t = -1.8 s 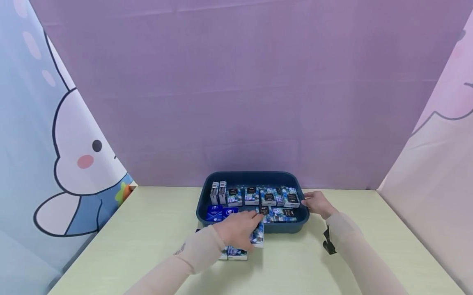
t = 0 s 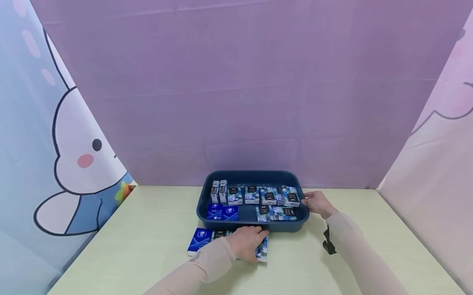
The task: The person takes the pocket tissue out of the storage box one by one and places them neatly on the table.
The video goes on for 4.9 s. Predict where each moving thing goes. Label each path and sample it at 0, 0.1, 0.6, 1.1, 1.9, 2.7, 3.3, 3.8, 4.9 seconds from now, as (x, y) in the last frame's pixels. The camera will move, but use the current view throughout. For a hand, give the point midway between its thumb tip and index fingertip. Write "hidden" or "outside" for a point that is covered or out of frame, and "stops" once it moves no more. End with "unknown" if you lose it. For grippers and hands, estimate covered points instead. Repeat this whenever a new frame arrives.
left hand: (263, 249) (262, 249) (262, 249) (259, 248) (259, 248) (264, 216) (264, 214) (265, 212) (266, 210)

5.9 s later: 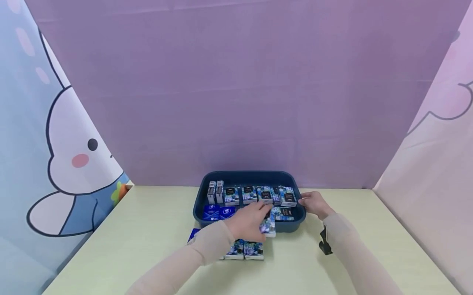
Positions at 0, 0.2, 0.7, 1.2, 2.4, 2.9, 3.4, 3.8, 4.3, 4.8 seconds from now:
blue floral tissue pack: (268, 222) (273, 233) (274, 247) stops
left hand: (270, 222) (276, 235) (278, 249) (278, 248) (275, 250) (274, 249) (270, 250) (259, 237) (233, 210) (227, 217)

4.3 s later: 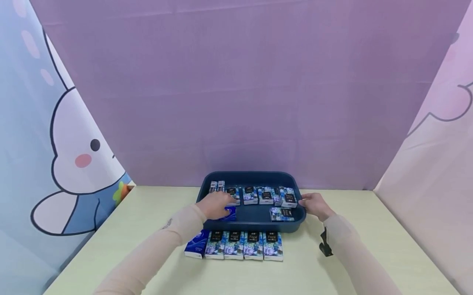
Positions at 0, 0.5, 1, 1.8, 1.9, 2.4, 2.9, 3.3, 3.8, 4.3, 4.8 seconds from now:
dark blue tissue pack: (229, 214) (229, 214) (229, 214) (231, 213) (230, 213) (230, 209) (236, 197) (246, 207) (265, 224) (278, 238) (291, 246)
left hand: (233, 210) (227, 216) (228, 212) (234, 212) (234, 212) (233, 209) (238, 196) (249, 207) (266, 224) (281, 237) (293, 246)

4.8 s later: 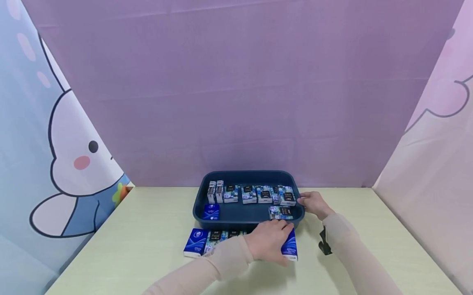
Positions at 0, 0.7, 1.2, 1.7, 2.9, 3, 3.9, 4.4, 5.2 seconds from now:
dark blue tissue pack: (289, 245) (299, 248) (300, 247) (298, 248) (295, 245) (294, 245) stops
left hand: (291, 245) (301, 247) (300, 246) (299, 250) (292, 248) (292, 248) (264, 235) (220, 211) (210, 216)

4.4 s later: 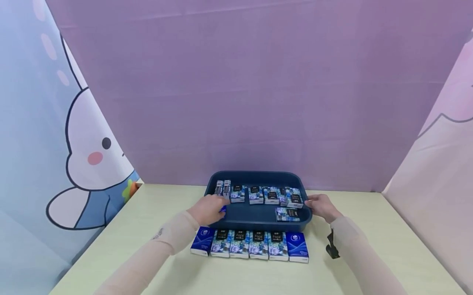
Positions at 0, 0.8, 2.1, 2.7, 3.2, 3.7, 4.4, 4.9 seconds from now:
dark blue tissue pack: (221, 211) (219, 212) (223, 211) (223, 210) (224, 208) (227, 206) stops
left hand: (227, 210) (216, 214) (223, 208) (224, 208) (225, 206) (228, 205) stops

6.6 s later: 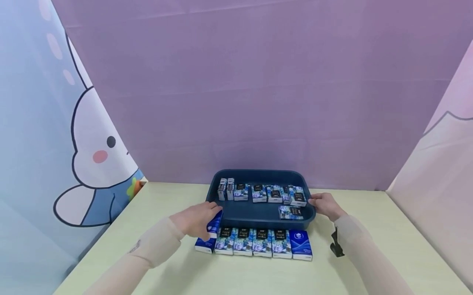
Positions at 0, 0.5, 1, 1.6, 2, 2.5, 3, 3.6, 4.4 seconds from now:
dark blue tissue pack: (214, 225) (210, 238) (201, 256) (197, 270) (197, 270) (198, 268) (201, 265) stops
left hand: (215, 224) (212, 239) (205, 257) (202, 272) (203, 272) (203, 270) (205, 269) stops

